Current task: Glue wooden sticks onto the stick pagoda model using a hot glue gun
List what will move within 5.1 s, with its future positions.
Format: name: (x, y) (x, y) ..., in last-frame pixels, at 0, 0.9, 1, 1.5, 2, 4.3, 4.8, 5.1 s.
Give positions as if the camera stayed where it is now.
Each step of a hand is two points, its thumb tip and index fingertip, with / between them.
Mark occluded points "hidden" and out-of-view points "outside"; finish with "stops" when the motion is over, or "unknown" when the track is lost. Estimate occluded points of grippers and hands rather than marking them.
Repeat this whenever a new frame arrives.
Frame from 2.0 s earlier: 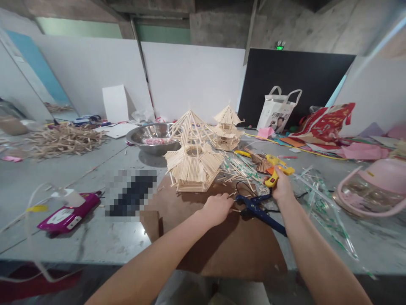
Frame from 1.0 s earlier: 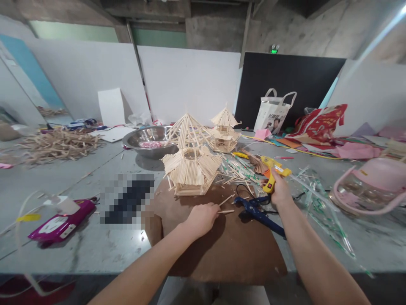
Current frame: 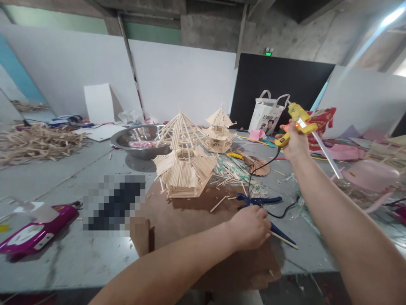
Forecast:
yellow hot glue gun: (301, 121) (334, 107) (358, 98) (313, 126) (272, 159) (259, 173) (259, 177) (259, 177)
blue-handled cutters: (257, 203) (245, 210) (233, 213) (222, 210) (221, 214) stops
thin wooden stick: (282, 240) (284, 264) (273, 268) (245, 260) (226, 211) (220, 190) (220, 197) (220, 200)
left hand: (269, 237)/(262, 231) (271, 246)/(264, 244) (262, 247)/(255, 246) (236, 244)/(231, 245) (223, 210)/(213, 215) (215, 193)/(218, 190) (216, 196)/(217, 199) (216, 200)/(218, 203)
right hand: (293, 119)/(290, 122) (327, 109)/(322, 112) (344, 104)/(341, 108) (305, 128)/(303, 129) (268, 159)/(265, 163) (264, 173)/(267, 182) (236, 175)/(234, 177) unknown

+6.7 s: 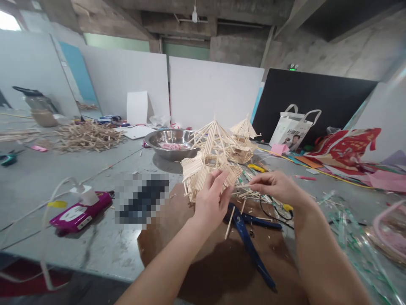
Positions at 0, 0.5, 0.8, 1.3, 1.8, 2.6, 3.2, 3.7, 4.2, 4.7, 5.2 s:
yellow hot glue gun: (287, 206) (287, 206) (287, 206) (287, 206) (287, 206) (287, 206) (287, 206) (287, 206) (287, 206) (287, 206) (297, 195)
thin wooden stick: (241, 186) (236, 174) (216, 150) (213, 148) (212, 149) (213, 148) (211, 148) (211, 148) (215, 154) (230, 181) (241, 191)
left hand: (229, 189)/(230, 176) (225, 185)/(225, 195) (219, 158)/(219, 165) (216, 153)/(217, 160) (216, 154)/(216, 160) (215, 154)/(217, 160) (215, 155)/(214, 161) (215, 155)/(213, 161) (216, 163)/(217, 169) (227, 197)/(229, 198) (235, 206)/(237, 208)
right hand: (251, 187)/(250, 188) (252, 175)/(248, 167) (252, 177)/(247, 173) (252, 178)/(246, 176) (252, 179)/(247, 177) (252, 179)/(247, 177) (251, 180)/(246, 179) (251, 180)/(246, 178) (267, 168)/(261, 168) (289, 189)/(293, 195) (287, 189)/(292, 196)

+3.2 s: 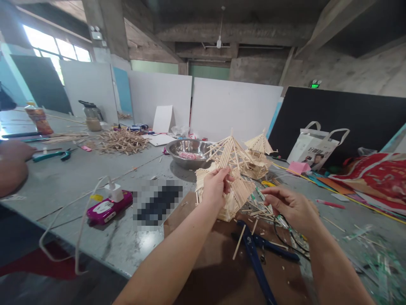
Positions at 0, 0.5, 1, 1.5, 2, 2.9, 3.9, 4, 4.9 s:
yellow hot glue gun: (313, 224) (313, 224) (313, 224) (313, 224) (316, 221) (311, 256) (291, 258) stops
thin wooden stick: (227, 161) (227, 161) (230, 167) (244, 195) (255, 208) (250, 206) (249, 204) stops
left hand: (230, 168)/(229, 173) (230, 168)/(228, 174) (231, 175)/(231, 182) (240, 211)/(241, 213) (247, 223)/(249, 225) (244, 220)/(245, 224) (242, 217)/(244, 222) (242, 216)/(244, 222) (241, 216)/(240, 220)
right hand: (265, 197)/(261, 196) (265, 197)/(260, 195) (283, 187)/(278, 186) (311, 214)/(316, 222) (308, 214)/(314, 223) (296, 212)/(290, 210) (288, 216)/(287, 220) stops

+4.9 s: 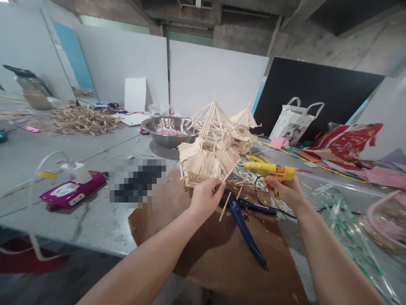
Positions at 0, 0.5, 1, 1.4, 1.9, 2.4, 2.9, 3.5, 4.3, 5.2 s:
yellow hot glue gun: (271, 172) (274, 169) (265, 174) (262, 176) (265, 173) (266, 173) (260, 177) (260, 177) (261, 177) (285, 164)
right hand: (266, 178)/(266, 182) (269, 175)/(268, 180) (260, 182)/(261, 184) (257, 185)/(257, 184) (261, 180)/(262, 183) (262, 180)/(263, 183) (254, 187)/(254, 186) (256, 188)/(253, 186) (255, 187)/(253, 186) (279, 169)/(271, 176)

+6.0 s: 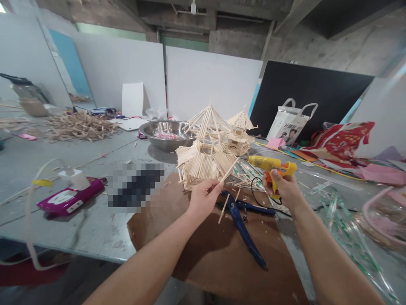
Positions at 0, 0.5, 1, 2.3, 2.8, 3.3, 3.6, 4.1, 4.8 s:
yellow hot glue gun: (273, 166) (271, 153) (238, 129) (239, 130) (256, 129) (256, 131) (255, 130) (238, 117) (235, 119)
thin wooden stick: (228, 172) (213, 162) (195, 151) (194, 150) (204, 130) (204, 126) stops
left hand: (223, 185)/(223, 189) (209, 176)/(212, 182) (193, 170)/(197, 175) (193, 168)/(197, 175) (205, 143)/(208, 153) (206, 139)/(209, 147) stops
right hand: (271, 170)/(267, 177) (269, 159)/(265, 164) (232, 136)/(238, 145) (233, 138)/(238, 145) (251, 135)/(251, 145) (252, 138)/(252, 147) (250, 137)/(251, 147) (232, 122)/(234, 134) (229, 123)/(231, 135)

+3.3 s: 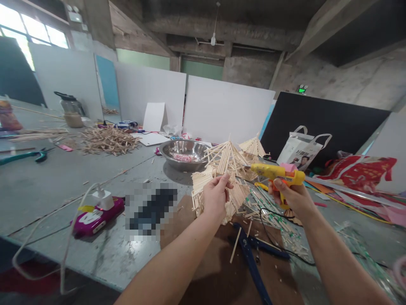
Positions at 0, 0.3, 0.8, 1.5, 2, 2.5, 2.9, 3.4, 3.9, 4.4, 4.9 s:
yellow hot glue gun: (278, 173) (277, 172) (260, 157) stops
right hand: (274, 180)/(272, 187) (273, 179)/(271, 187) (254, 161)/(254, 171) stops

